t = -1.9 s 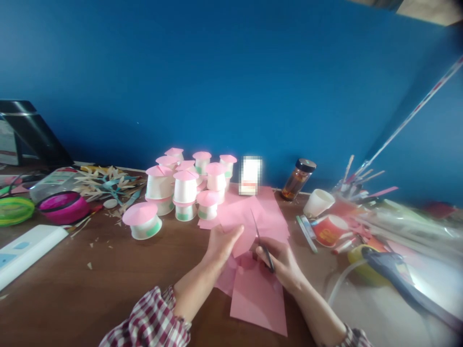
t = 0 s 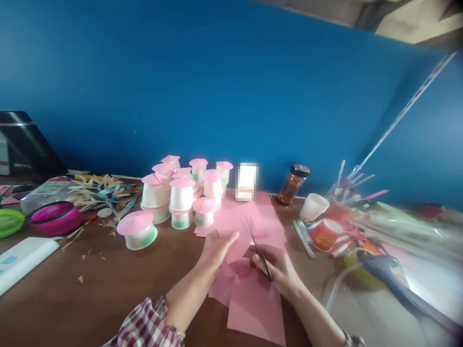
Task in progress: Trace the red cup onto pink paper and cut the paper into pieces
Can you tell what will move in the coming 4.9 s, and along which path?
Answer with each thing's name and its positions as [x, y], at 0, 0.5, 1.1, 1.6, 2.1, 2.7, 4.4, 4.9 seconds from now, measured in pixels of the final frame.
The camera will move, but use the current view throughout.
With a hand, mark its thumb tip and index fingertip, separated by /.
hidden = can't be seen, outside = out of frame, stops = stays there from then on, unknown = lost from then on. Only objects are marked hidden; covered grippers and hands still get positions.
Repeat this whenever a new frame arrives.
right hand: [254, 253]/[249, 251] [255, 255]/[248, 251] [254, 254]/[248, 251] [254, 254]/[249, 252] [253, 255]/[250, 256] [253, 255]/[248, 254] [252, 257]/[249, 261] [256, 250]/[253, 259]

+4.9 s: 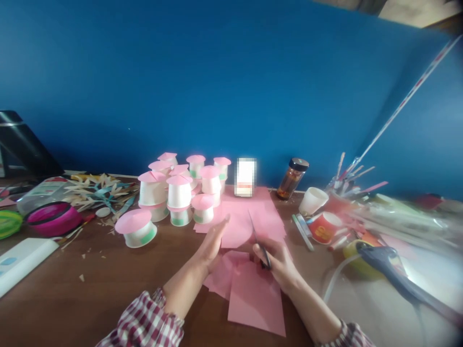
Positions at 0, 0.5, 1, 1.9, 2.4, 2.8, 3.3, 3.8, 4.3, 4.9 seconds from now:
left hand: [233, 218]/[239, 225] [249, 230]/[250, 238] [248, 232]/[249, 240] [248, 232]/[248, 242] [249, 231]/[250, 241] [248, 233]/[248, 241] [249, 231]/[249, 242] [250, 231]/[248, 240] [244, 230]/[244, 237] [246, 230]/[246, 238]
right hand: [255, 245]/[252, 253] [252, 246]/[247, 244] stops

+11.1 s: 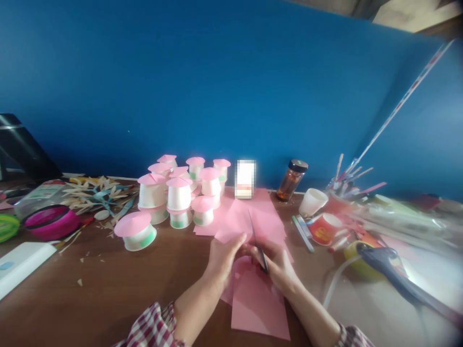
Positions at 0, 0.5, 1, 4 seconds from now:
left hand: [248, 232]/[246, 240] [249, 232]/[247, 241] [248, 232]/[245, 240] [238, 229]/[233, 236]

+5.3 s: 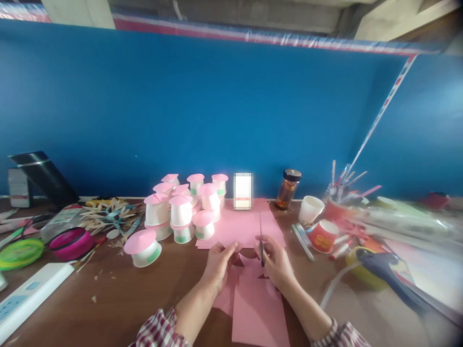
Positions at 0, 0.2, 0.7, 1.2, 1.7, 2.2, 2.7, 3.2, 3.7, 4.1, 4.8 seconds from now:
black-handled scissors: [261, 243] [262, 242] [260, 244] [257, 249] [252, 254] [249, 256] stops
right hand: [256, 242]/[255, 240] [256, 242]/[256, 240] [253, 246]/[254, 242] [250, 253]/[251, 243] [246, 258]/[243, 250] [242, 259]/[240, 254] stops

